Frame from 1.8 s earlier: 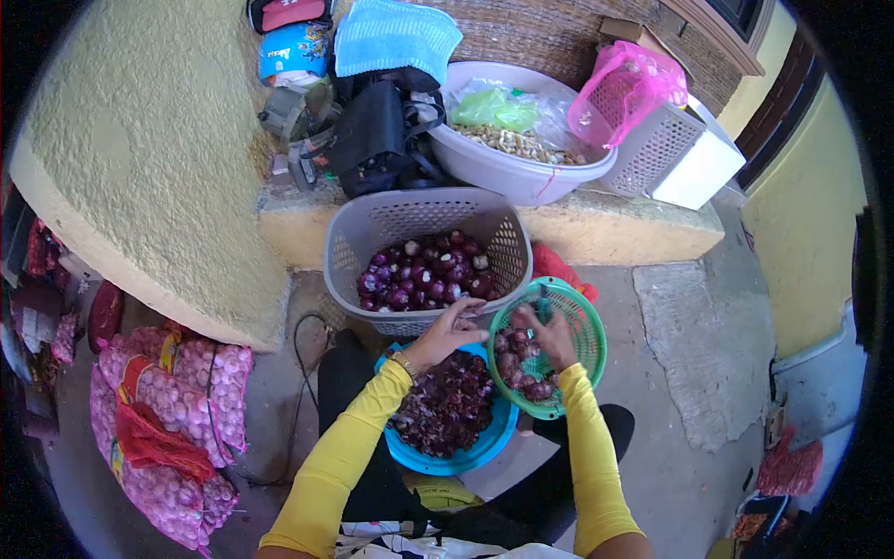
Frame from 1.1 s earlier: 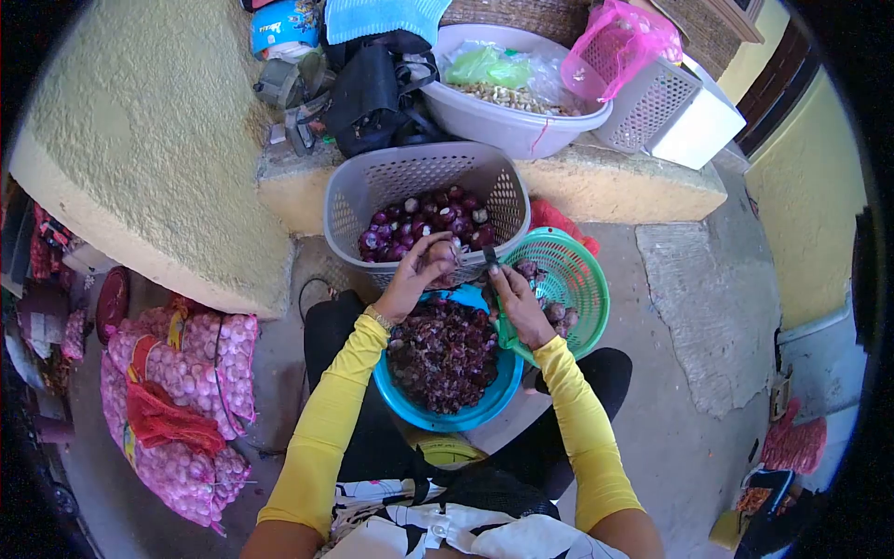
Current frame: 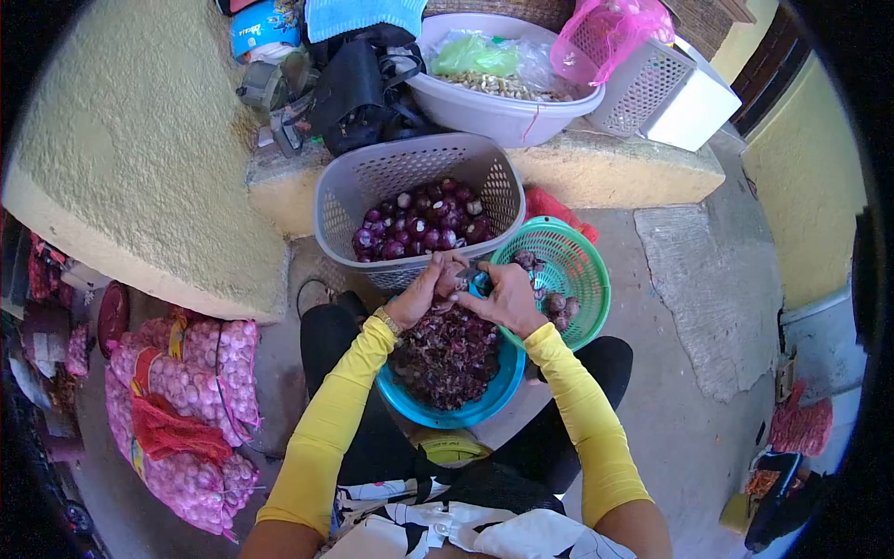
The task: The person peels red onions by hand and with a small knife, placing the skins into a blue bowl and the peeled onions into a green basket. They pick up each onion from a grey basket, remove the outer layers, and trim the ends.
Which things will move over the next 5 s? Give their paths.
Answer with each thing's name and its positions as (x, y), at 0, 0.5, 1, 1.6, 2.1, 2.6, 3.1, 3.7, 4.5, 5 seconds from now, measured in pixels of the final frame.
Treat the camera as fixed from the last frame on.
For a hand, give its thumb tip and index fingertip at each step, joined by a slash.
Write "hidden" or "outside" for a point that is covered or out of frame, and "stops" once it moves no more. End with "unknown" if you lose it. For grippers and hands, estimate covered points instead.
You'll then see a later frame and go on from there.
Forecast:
red onion: (448, 278) (446, 291) (450, 271) (439, 259) (433, 241) (424, 252) (450, 270) (451, 278) (450, 269) (453, 266)
small knife with green handle: (478, 278) (473, 288) (470, 284) (480, 286) (464, 311) (469, 278) (474, 265) (474, 272) (474, 267) (477, 260)
left hand: (438, 251)/(465, 264) (449, 261)/(464, 282) (438, 249)/(459, 265) (423, 242)/(439, 242) (421, 236)/(428, 225) (411, 226)/(443, 233) (436, 241)/(459, 252) (443, 244)/(465, 261) (440, 246)/(467, 240) (445, 242)/(469, 229)
right hand: (456, 297)/(474, 275) (454, 306)/(485, 285) (445, 292)/(467, 288) (479, 255)/(474, 298) (449, 335)/(475, 315) (456, 291)/(469, 275) (449, 290)/(468, 254) (451, 301)/(479, 265) (449, 291)/(480, 264) (449, 284)/(482, 256)

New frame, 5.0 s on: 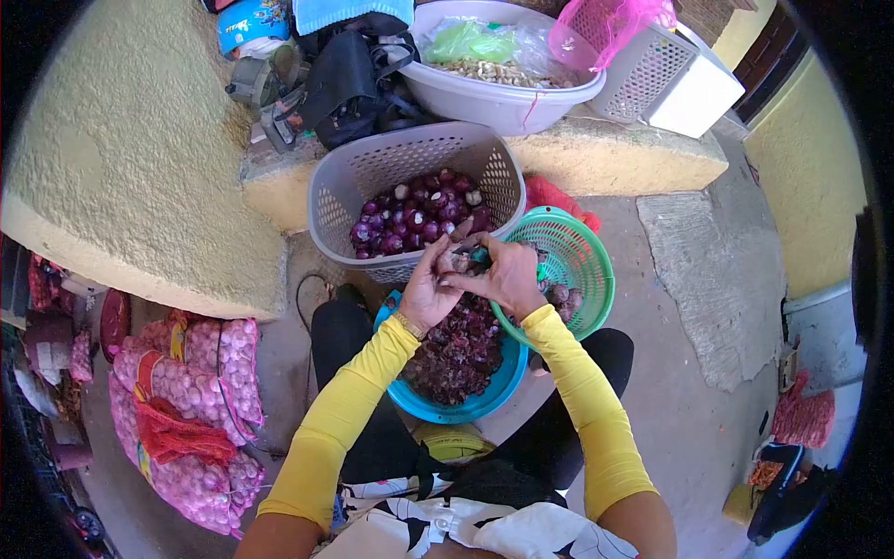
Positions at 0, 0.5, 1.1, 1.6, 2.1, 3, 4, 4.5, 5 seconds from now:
left hand: (442, 238)/(467, 223) (439, 241)/(467, 221) (435, 241)/(454, 214) (437, 234)/(462, 242) (426, 231)/(450, 222) (435, 232)/(451, 237) (429, 236)/(444, 240) (431, 236)/(443, 246) (438, 232)/(463, 232)
right hand: (447, 282)/(482, 252) (443, 286)/(476, 249) (437, 282)/(469, 259) (451, 277)/(479, 252) (439, 270)/(466, 261) (444, 276)/(465, 258) (447, 273)/(466, 247) (450, 281)/(488, 259) (451, 279)/(482, 247)

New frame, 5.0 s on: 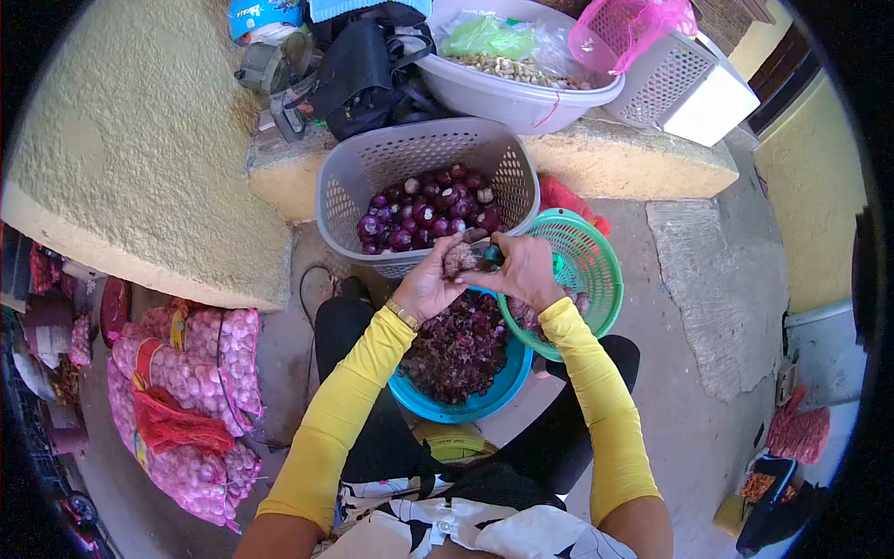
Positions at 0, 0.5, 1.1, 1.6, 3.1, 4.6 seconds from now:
small knife with green handle: (490, 254) (483, 261) (485, 257) (482, 258) stops
left hand: (452, 232)/(478, 233) (454, 239)/(476, 236) (454, 236)/(476, 231) (456, 233)/(477, 226) (438, 231)/(452, 210) (445, 227)/(466, 211)
right hand: (464, 281)/(496, 249) (457, 282)/(486, 260) (460, 278)/(486, 253) (462, 274)/(484, 252) (445, 274)/(470, 254) (450, 269)/(471, 249)

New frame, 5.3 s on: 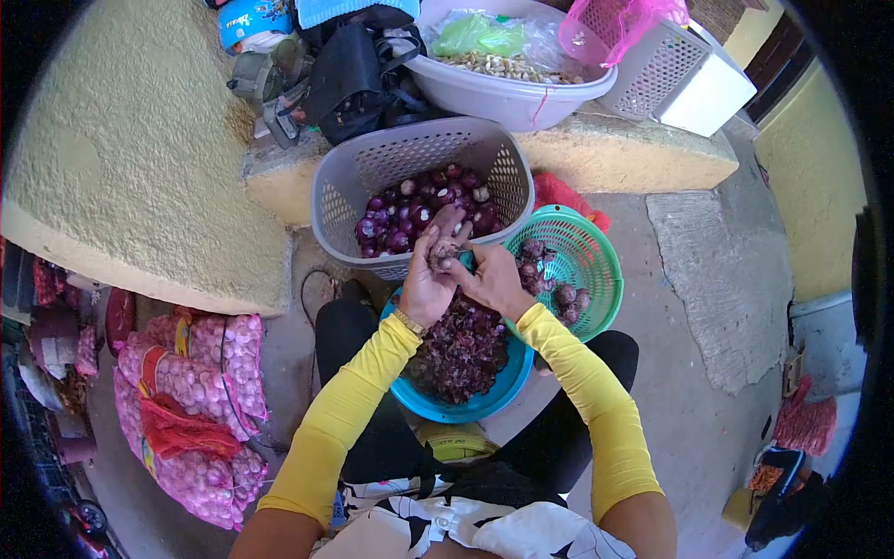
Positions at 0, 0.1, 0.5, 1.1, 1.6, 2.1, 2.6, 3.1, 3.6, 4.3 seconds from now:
red onion: (443, 256) (445, 253) (439, 255) (441, 248) (437, 246) (434, 247) (409, 235) (416, 235) (445, 251) (406, 231)
small knife with green handle: (467, 260) (470, 259) (464, 261) (461, 262) (460, 259) (463, 258) (474, 306) (468, 319) (487, 250) (466, 306)
left hand: (428, 229)/(450, 209) (431, 227)/(462, 212) (424, 225)/(444, 204) (418, 226)/(448, 228) (409, 224)/(436, 232) (407, 222)/(435, 229) (383, 210)/(418, 216) (402, 221)/(420, 210) (443, 239)/(451, 217) (410, 227)/(411, 213)
right hand: (443, 265)/(461, 253) (448, 270)/(465, 254) (440, 266)/(456, 262) (436, 271)/(455, 255) (442, 259)/(454, 260) (440, 247)/(446, 259) (468, 331)/(485, 303) (465, 343)/(464, 318) (461, 262)/(465, 245) (459, 326)/(460, 315)

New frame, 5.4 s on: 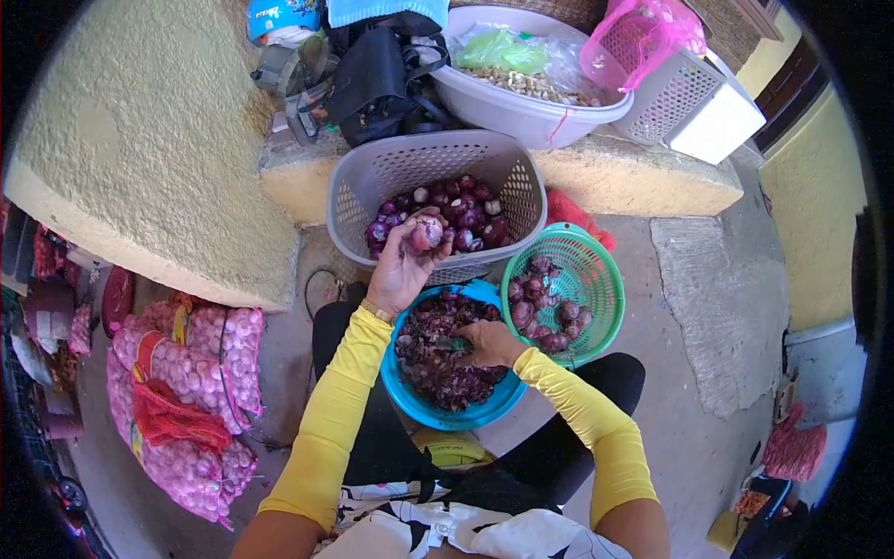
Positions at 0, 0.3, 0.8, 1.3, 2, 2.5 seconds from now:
red onion: (425, 233) (431, 237) (476, 253) (478, 254) (464, 243) (469, 252)
small knife with green handle: (457, 345) (471, 307) (506, 257) (502, 263) (465, 334) (491, 289)
left hand: (410, 222)/(433, 213) (417, 224)/(439, 213) (466, 245)/(479, 229) (469, 246)/(479, 232) (451, 236)/(465, 220) (455, 241)/(471, 228)
right hand: (456, 366)/(458, 335) (459, 323)/(465, 306) (485, 267)/(502, 256) (485, 268)/(499, 260) (470, 341)/(473, 327) (469, 304)/(483, 287)

